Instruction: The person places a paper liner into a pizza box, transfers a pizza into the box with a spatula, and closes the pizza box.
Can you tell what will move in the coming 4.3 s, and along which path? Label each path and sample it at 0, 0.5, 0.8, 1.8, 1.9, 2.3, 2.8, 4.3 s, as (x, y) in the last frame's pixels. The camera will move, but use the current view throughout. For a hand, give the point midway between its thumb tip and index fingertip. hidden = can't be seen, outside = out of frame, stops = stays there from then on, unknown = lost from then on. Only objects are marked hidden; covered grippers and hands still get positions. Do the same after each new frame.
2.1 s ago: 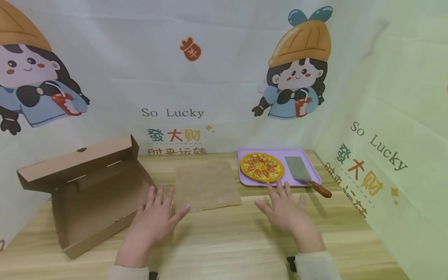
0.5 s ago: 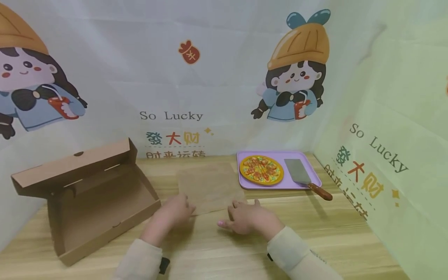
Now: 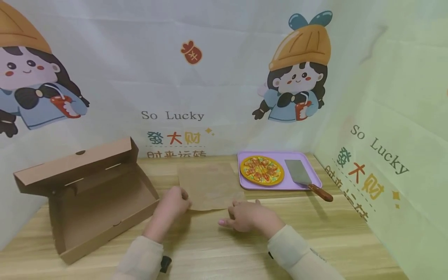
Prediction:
brown paper liner: (209, 186) (211, 187) (211, 187) (200, 178) (199, 178) (200, 178) (205, 177) (126, 200)
left hand: (186, 197) (184, 198) (180, 201) (180, 185) (180, 184) (183, 184) (186, 186) (102, 212)
right hand: (219, 211) (220, 214) (220, 213) (210, 206) (208, 207) (213, 189) (216, 187) (223, 192)

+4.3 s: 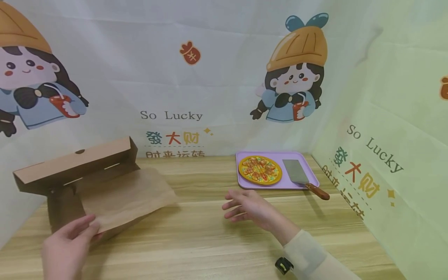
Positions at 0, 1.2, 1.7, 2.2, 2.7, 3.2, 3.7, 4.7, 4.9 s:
brown paper liner: (125, 199) (107, 202) (108, 203) (107, 204) stops
left hand: (101, 211) (80, 213) (82, 212) (81, 211) (91, 203) (114, 195) (135, 193) (151, 192) (151, 192)
right hand: (221, 191) (229, 192) (229, 192) (231, 192) (232, 190) (232, 189) (236, 186) (266, 170) (276, 166)

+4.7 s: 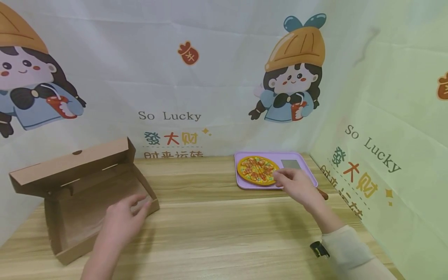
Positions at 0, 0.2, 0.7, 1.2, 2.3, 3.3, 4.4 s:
metal spatula with wooden handle: (293, 166) (293, 166) (293, 166) (300, 178) (301, 179) (299, 171) hidden
right hand: (264, 170) (275, 166) (297, 171) (300, 181) (299, 187) (295, 179) (290, 187)

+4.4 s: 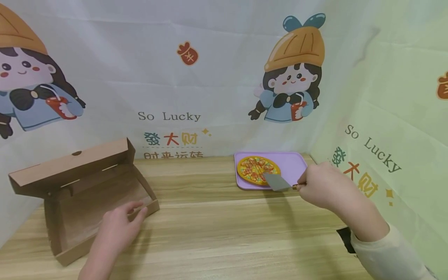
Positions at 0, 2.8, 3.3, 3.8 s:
metal spatula with wooden handle: (284, 184) (272, 192) (267, 192) (265, 189)
right hand: (290, 187) (276, 191) (270, 198) (267, 198)

